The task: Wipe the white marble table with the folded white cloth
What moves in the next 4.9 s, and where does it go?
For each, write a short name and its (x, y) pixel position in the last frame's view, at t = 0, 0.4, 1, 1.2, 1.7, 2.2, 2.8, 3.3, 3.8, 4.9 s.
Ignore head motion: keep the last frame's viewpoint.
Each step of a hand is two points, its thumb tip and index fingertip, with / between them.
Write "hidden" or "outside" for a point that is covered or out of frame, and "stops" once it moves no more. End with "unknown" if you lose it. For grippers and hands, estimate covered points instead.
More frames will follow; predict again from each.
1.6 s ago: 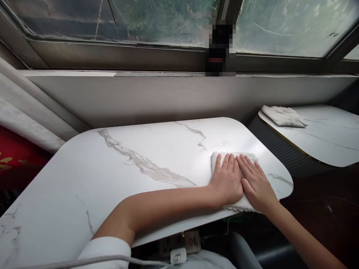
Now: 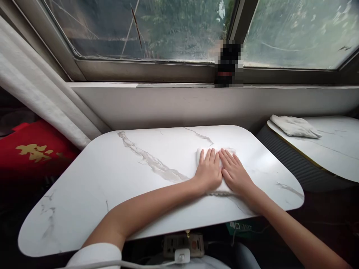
folded white cloth: (219, 171) (218, 199) (188, 137) (188, 134) (191, 156) (185, 203) (173, 136) (172, 139) (166, 201) (152, 135)
left hand: (222, 166)/(219, 153) (216, 197)/(216, 175) (187, 134)/(187, 127) (187, 131)/(187, 124) (189, 153)/(189, 142) (182, 192)/(183, 173) (172, 132)/(172, 125) (170, 135)/(170, 128) (164, 192)/(169, 173) (148, 130)/(152, 124)
right hand: (223, 167)/(218, 149) (217, 195)/(213, 173) (190, 134)/(188, 126) (190, 130)/(188, 124) (192, 152)/(190, 141) (186, 196)/(182, 173) (173, 134)/(173, 125) (172, 137)/(171, 129) (165, 205)/(160, 178) (149, 131)/(152, 124)

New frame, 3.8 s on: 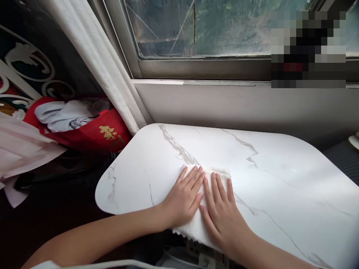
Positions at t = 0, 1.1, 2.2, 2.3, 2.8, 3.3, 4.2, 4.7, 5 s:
folded white cloth: (204, 203) (188, 132) (170, 179) (171, 161) (172, 131) (153, 149) (149, 142) (157, 132) (152, 142)
left hand: (202, 193)/(208, 175) (186, 126)/(189, 121) (168, 168)/(174, 155) (168, 153)/(174, 144) (168, 126)/(173, 122) (150, 142)/(157, 135) (144, 136)/(152, 129) (153, 128)/(159, 122) (150, 136)/(156, 129)
right hand: (202, 207)/(202, 178) (188, 128)/(190, 121) (169, 171)/(172, 156) (170, 154)/(174, 143) (170, 128)/(174, 120) (151, 146)/(157, 134) (146, 137)/(151, 128) (154, 129)/(158, 121) (151, 138)/(155, 129)

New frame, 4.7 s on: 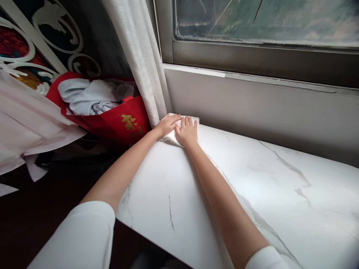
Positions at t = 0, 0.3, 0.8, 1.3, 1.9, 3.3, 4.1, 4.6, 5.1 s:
folded white cloth: (179, 129) (174, 141) (161, 215) (185, 160) (205, 137) (229, 163) (242, 147) (272, 219) (289, 264)
left hand: (176, 124)/(183, 118) (173, 134)/(180, 127) (158, 196)/(171, 177) (182, 151)/(188, 141) (203, 130)/(208, 124) (230, 155)/(231, 144) (245, 140)/(245, 133) (276, 209)/(275, 188) (296, 251)/(284, 211)
right hand: (178, 126)/(183, 118) (175, 137)/(180, 126) (160, 221)/(163, 182) (186, 153)/(189, 141) (208, 134)/(212, 124) (234, 157)/(232, 143) (249, 142)/(247, 134) (279, 215)/(274, 189) (296, 248)/(297, 214)

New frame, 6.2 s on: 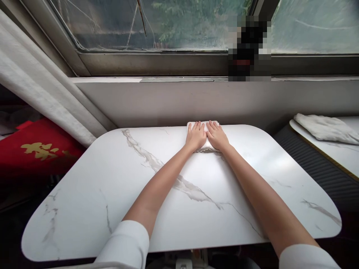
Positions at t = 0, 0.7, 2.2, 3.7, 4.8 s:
folded white cloth: (204, 136) (239, 208) (260, 188) (256, 140) (256, 195)
left hand: (204, 131)/(203, 124) (243, 203)/(238, 178) (266, 181)/(259, 163) (259, 134)/(254, 126) (259, 188)/(255, 170)
right hand: (208, 131)/(207, 124) (245, 204)/(241, 180) (265, 181)/(257, 162) (261, 135)/(255, 128) (261, 192)/(258, 169)

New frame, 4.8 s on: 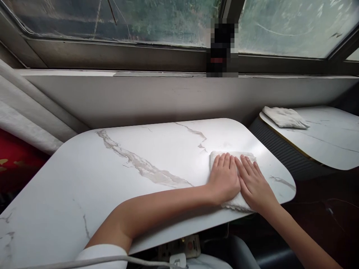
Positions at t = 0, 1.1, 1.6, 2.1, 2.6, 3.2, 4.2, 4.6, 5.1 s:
folded white cloth: (235, 179) (205, 140) (205, 203) (188, 178) (173, 130) (168, 156) (151, 143) (148, 133) (132, 173)
left hand: (237, 172)/(234, 157) (204, 132)/(202, 125) (201, 194)/(204, 174) (187, 167)/(186, 153) (170, 121)/(171, 118) (165, 147)/(167, 138) (147, 136)/(148, 127) (144, 126)/(146, 120) (127, 163)/(132, 150)
right hand: (239, 175)/(235, 156) (206, 134)/(203, 126) (202, 202)/(201, 175) (188, 172)/(184, 155) (172, 125)/(172, 117) (168, 151)/(167, 138) (148, 139)/(150, 128) (145, 129)/(147, 120) (127, 170)/(128, 152)

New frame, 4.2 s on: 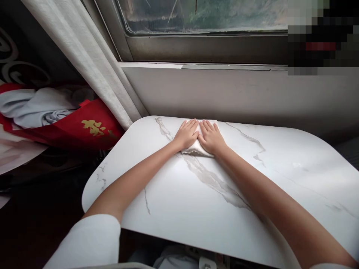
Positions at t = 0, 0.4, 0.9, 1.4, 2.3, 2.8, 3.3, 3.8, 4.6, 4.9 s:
folded white cloth: (199, 138) (196, 127) (182, 164) (157, 206) (166, 126) (151, 135) (118, 187) (135, 151) (161, 132) (159, 155)
left hand: (197, 131)/(198, 122) (194, 120)/(197, 114) (180, 154)/(185, 142) (151, 192)/(160, 170) (163, 119)/(167, 113) (147, 127)/(153, 119) (113, 174)/(125, 157) (133, 141)/(139, 133) (157, 125)/(161, 118) (156, 146)/(162, 135)
right hand: (198, 134)/(200, 123) (196, 123)/(198, 114) (180, 160)/(182, 143) (150, 207)/(153, 175) (164, 120)/(167, 112) (147, 129)/(152, 120) (106, 189)/(119, 161) (133, 144)/(139, 131) (158, 127)/(161, 117) (157, 149)/(161, 135)

